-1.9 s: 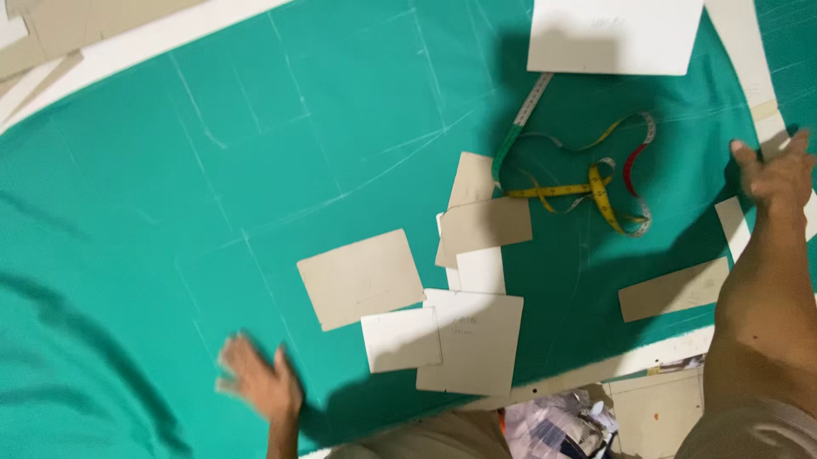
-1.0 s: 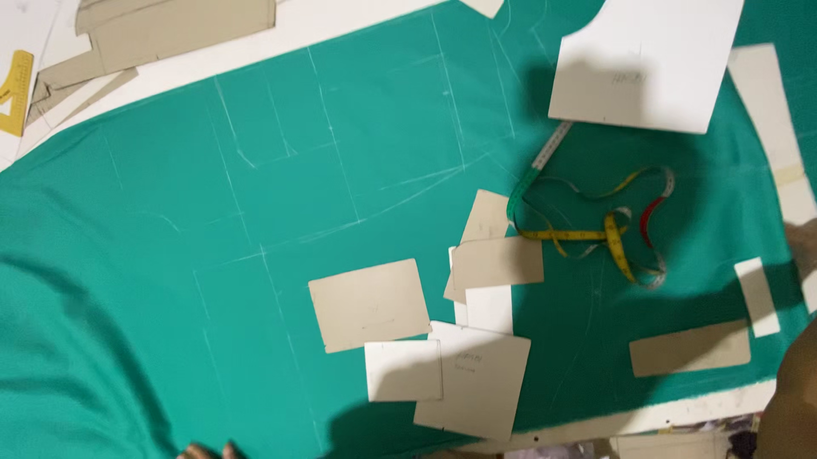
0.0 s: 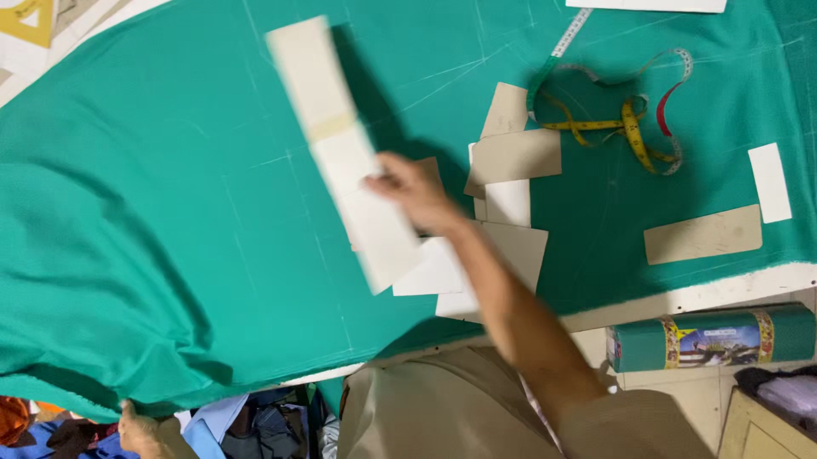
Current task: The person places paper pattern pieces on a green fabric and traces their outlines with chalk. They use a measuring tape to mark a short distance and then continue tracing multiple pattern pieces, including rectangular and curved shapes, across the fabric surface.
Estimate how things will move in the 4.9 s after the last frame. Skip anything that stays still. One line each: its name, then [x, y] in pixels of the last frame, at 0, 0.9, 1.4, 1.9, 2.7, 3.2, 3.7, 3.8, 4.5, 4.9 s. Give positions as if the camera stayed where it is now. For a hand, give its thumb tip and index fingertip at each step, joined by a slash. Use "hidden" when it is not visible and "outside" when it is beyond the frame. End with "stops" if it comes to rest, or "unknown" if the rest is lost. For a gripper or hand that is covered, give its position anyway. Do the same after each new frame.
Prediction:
flared white collar pattern with tape: [336, 135] [271, 235] stops
long rounded paper pattern strip: hidden hidden outside outside outside outside outside outside [79, 323] [171, 309]
left hand: [112, 387]/[119, 389] [123, 357]/[139, 365] [281, 217]/[240, 201] [308, 248]/[275, 223] [290, 251]/[260, 226] [263, 295]/[237, 269] [260, 312]/[229, 288] [256, 319]/[227, 296] [245, 275]/[215, 257] [262, 270]/[244, 246]
right hand: [370, 185]/[369, 168] [449, 166]/[465, 134] outside outside outside unknown

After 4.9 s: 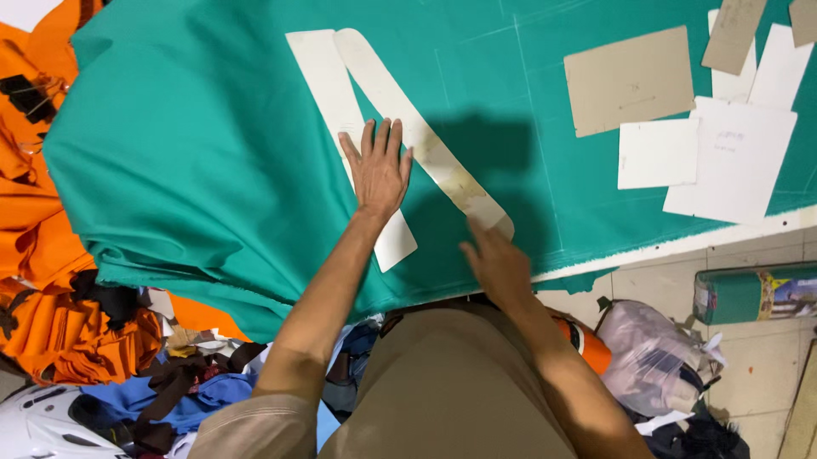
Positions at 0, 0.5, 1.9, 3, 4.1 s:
long rounded paper pattern strip: [420, 136] [449, 147] [429, 142] [435, 124] [450, 143]
left hand: [408, 150]/[395, 119] [454, 167]/[435, 112] [442, 167]/[419, 111] [434, 103]/[423, 54] [436, 74]/[429, 18]
right hand: [464, 247]/[474, 217] [501, 287]/[501, 265] [480, 292]/[482, 261] [478, 276]/[476, 255] outside

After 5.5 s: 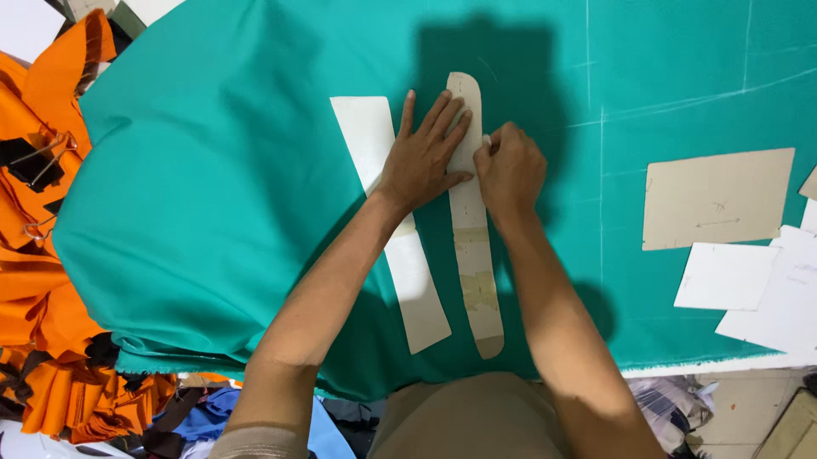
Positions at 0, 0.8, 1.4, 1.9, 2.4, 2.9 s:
small white tailor's chalk: [486, 140] [513, 242] [502, 281] [524, 365] [517, 369] [505, 390]
left hand: [470, 181]/[468, 114] [483, 293]/[490, 265] [490, 336]/[488, 291] [495, 343]/[491, 292] [503, 360]/[493, 294] [503, 364]/[492, 294]
right hand: [482, 141]/[493, 145] [512, 241]/[518, 236] [500, 282]/[509, 286] [522, 363]/[531, 366] [515, 367]/[521, 371] [514, 394]/[510, 389]

